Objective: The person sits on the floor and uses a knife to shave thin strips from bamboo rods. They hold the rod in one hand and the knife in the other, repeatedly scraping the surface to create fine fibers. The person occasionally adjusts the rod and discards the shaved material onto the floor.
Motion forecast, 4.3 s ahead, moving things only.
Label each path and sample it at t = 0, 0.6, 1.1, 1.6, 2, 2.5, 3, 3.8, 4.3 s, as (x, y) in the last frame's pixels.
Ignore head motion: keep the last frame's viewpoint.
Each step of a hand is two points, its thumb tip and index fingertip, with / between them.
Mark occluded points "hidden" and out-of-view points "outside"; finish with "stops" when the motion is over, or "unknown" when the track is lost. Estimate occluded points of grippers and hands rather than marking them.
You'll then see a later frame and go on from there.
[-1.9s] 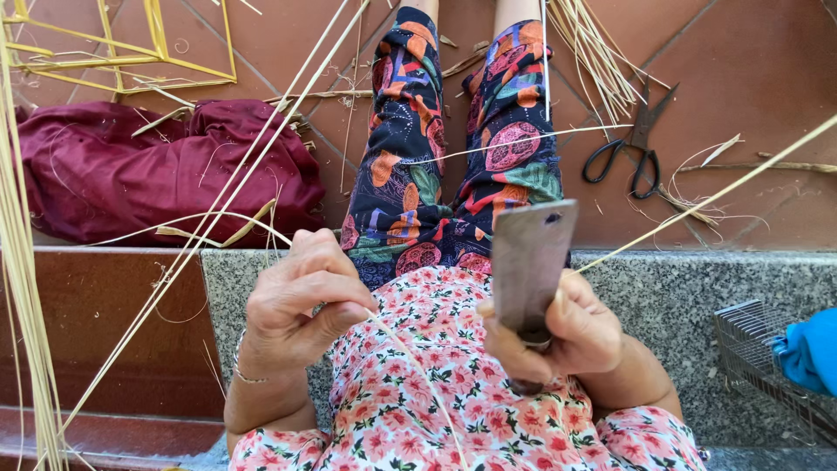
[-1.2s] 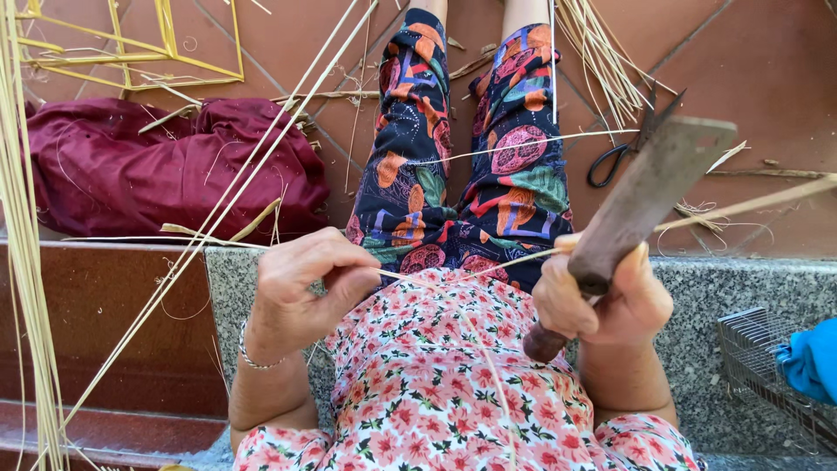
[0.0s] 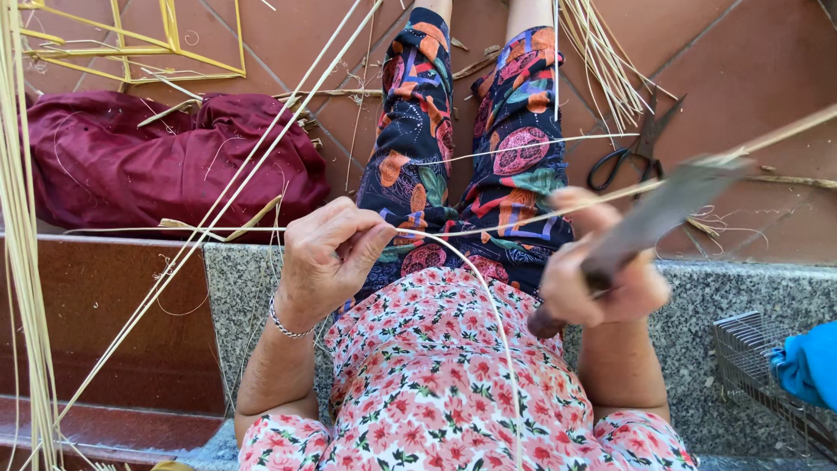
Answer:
cleaver knife with wooden handle: (634, 235) (469, 256) (461, 261) (462, 253) (488, 229) (483, 223) (468, 204) (500, 168) (510, 155)
long bamboo strip: (471, 232) (430, 245) (429, 250) (424, 244) (423, 222) (387, 206) (349, 182) (362, 174) (390, 145)
peeled bamboo shaving: (500, 321) (477, 341) (482, 341) (466, 335) (460, 333) (445, 332) (420, 331) (407, 312) (375, 319)
left hand: (392, 228)/(380, 225) (418, 246)/(415, 234) (424, 253)/(423, 245) (418, 251)/(420, 237) (404, 226)/(401, 220) (381, 202)/(374, 209) (372, 200)/(371, 221) (336, 172)/(345, 175) (317, 156)/(339, 146)
right hand: (653, 250)/(564, 204) (494, 257)/(443, 250) (486, 260)/(443, 267) (489, 252)/(447, 257) (514, 220)/(459, 210) (507, 204)/(452, 202) (486, 180)/(441, 181) (520, 143)/(478, 139) (529, 124)/(494, 119)

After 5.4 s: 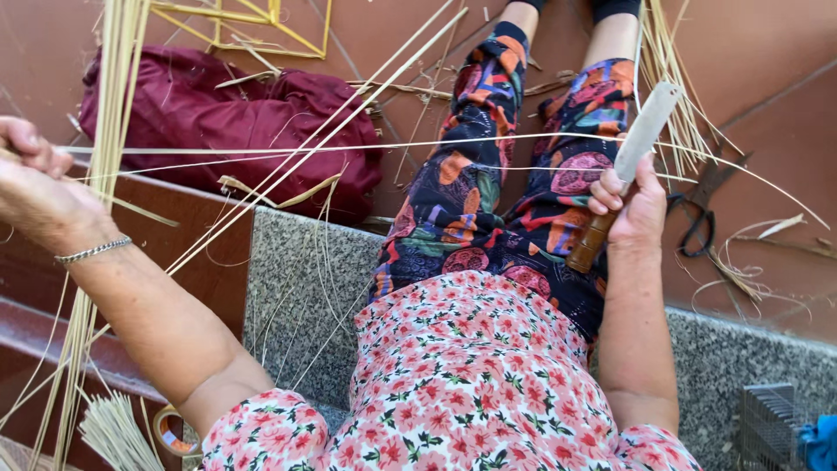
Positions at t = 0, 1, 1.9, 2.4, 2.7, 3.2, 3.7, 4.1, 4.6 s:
cleaver knife with wooden handle: (624, 174) (421, 198) (417, 186) (492, 183) (594, 185) (584, 190) (601, 205) (633, 221) (556, 177)
long bamboo strip: (445, 141) (445, 141) (445, 141) (445, 141) (445, 141) (454, 141) (443, 117) (400, 122) (400, 122)
thin bamboo strip: (549, 169) (549, 169) (549, 169) (549, 169) (549, 169) (549, 169) (549, 169) (599, 161) (554, 161)
left hand: outside/(16, 92) (298, 103)/(326, 97) (239, 262)/(249, 250) (362, 227)/(372, 220) (446, 148)/(439, 126) (454, 140)/(450, 138) (492, 124)/(494, 107) (567, 164)/(565, 162) (511, 162)/(519, 155)
right hand: (653, 152)/(621, 143) (422, 168)/(383, 187) (410, 159)/(395, 152) (501, 155)/(471, 157) (618, 163)/(567, 157) (610, 165)/(576, 150) (629, 183)/(581, 171) (665, 202)/(624, 184) (576, 190)/(565, 154)

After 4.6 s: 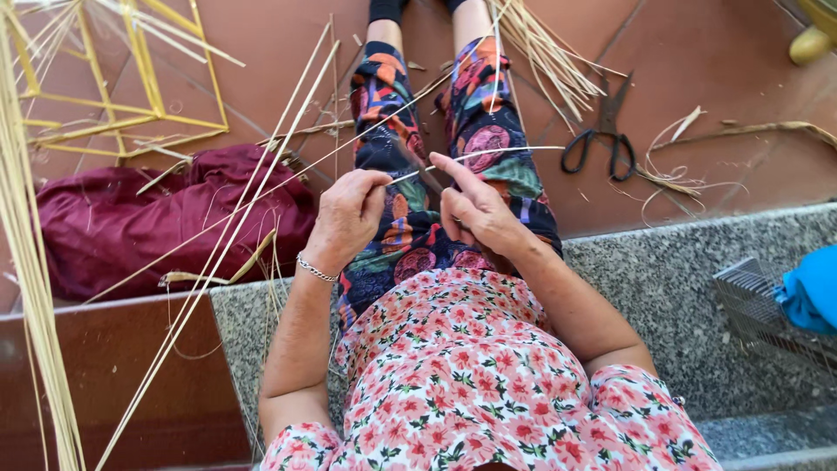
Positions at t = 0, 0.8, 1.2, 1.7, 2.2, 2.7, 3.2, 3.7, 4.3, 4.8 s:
cleaver knife with wooden handle: (432, 183) (377, 217) (363, 208) (371, 192) (275, 249) (275, 295) (390, 174) (406, 171) (417, 142) (579, 82)
long bamboo strip: (314, 164) (314, 164) (314, 164) (314, 164) (314, 164) (314, 164) (314, 164) (314, 164) (371, 131) (405, 115)
thin bamboo strip: (418, 171) (382, 194) (429, 193) (437, 176) (417, 199) (406, 215) hidden hidden hidden hidden
left hand: (382, 186)/(385, 177) (346, 211)/(340, 209) (345, 208)/(340, 215) (337, 209)/(314, 175) (450, 206)/(447, 177) (407, 212)/(417, 199) (271, 375)/(285, 354) (305, 188)/(315, 177) (334, 151)/(338, 143) (185, 213)/(184, 210)
right hand: (450, 190)/(434, 159) (382, 215)/(365, 195) (375, 217)/(362, 204) (372, 188)/(364, 195) (294, 254)/(273, 253) (298, 297)/(267, 271) (397, 142)/(366, 165) (406, 134)/(370, 153) (419, 108)/(388, 124) (602, 40)/(550, 64)

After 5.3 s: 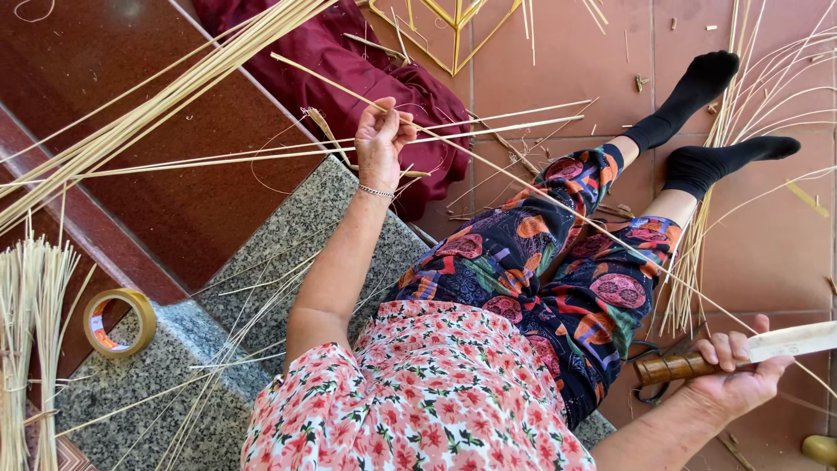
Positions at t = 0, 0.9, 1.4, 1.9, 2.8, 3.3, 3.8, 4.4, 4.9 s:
cleaver knife with wooden handle: (745, 351) (699, 322) (669, 318) (672, 313) (676, 325) (687, 346) (673, 350) (662, 344) (661, 335)
long bamboo strip: hidden hidden hidden hidden (539, 125) (545, 141) (545, 145) (552, 150) (538, 148)
right hand: (803, 353)/(762, 322) (743, 322)/(702, 288) (710, 315)/(676, 287) (714, 308)/(678, 278) (715, 339)/(680, 284) (726, 363)/(681, 292) (710, 371)/(660, 301) (695, 365)/(650, 301) (697, 350)/(654, 292)

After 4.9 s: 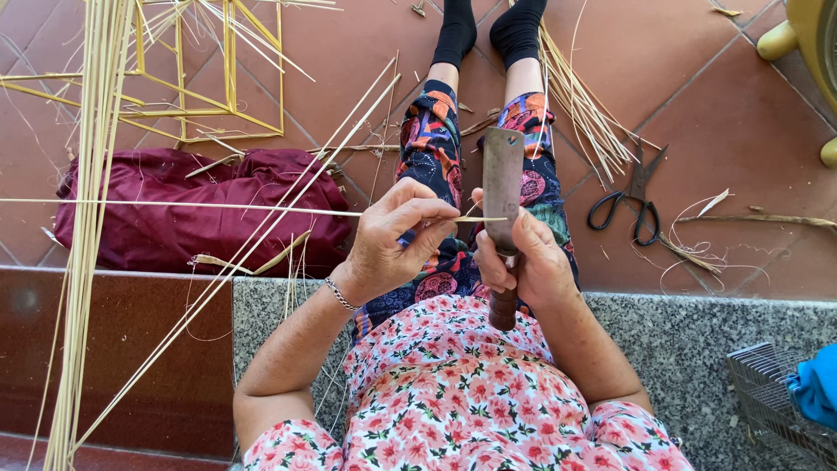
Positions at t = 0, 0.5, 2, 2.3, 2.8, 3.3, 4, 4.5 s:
cleaver knife with wooden handle: (502, 225) (515, 232) (480, 248) (478, 247) (474, 240) (511, 215) (625, 168) (638, 175)
long bamboo strip: (249, 207) (248, 209) (246, 213) (245, 212) (243, 219) (222, 235) (287, 203) (262, 191)
left hand: (453, 227)/(451, 211) (445, 217)/(440, 208) (444, 226)/(435, 220) (447, 226)/(434, 225) (438, 226)/(433, 219) (410, 215)/(398, 207) (285, 202)/(272, 201) (261, 186)/(259, 189)
right hand: (528, 215)/(474, 195) (545, 219)/(478, 194) (504, 230)/(447, 219) (502, 232)/(451, 221) (499, 232)/(448, 219) (539, 198)/(486, 190) (668, 156)/(632, 139) (681, 159)/(630, 149)

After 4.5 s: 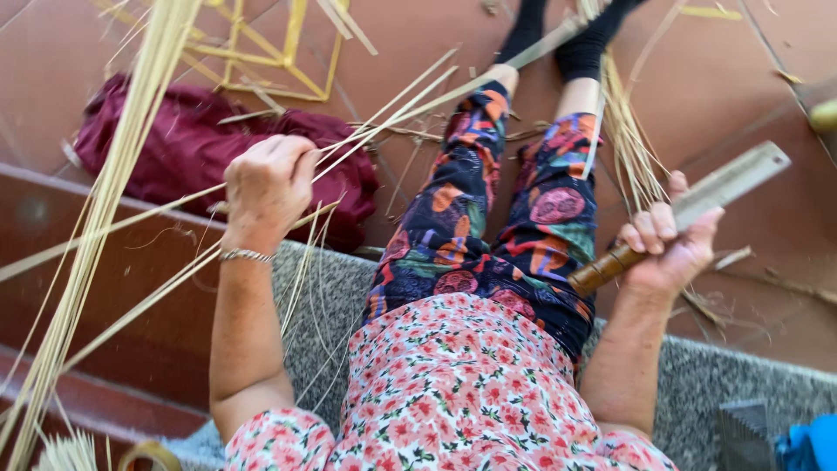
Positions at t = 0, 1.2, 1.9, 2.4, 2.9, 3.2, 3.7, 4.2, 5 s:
cleaver knife with wooden handle: (683, 216) hidden (657, 210) (662, 221) (666, 203) (669, 198) (618, 193) (626, 181) (637, 165)
long bamboo strip: (314, 154) (657, 49) (637, 44) (639, 51) (682, 56) (670, 66) (641, 72) (622, 72) hidden
left hand: (315, 150)/(311, 152) (510, 174)/(522, 155) outside outside (504, 99)/(507, 103) (424, 93)/(425, 29) (476, 165)/(476, 148) (467, 165)/(469, 149) (463, 164)/(465, 157)
right hand: (730, 209)/(680, 189) (643, 157)/(638, 164) (637, 211)/(629, 205) (641, 213)/(631, 206) (648, 190)/(638, 187) (652, 187)/(646, 178) (611, 141)/(615, 146) (602, 160)/(611, 149) (622, 158)/(632, 153)

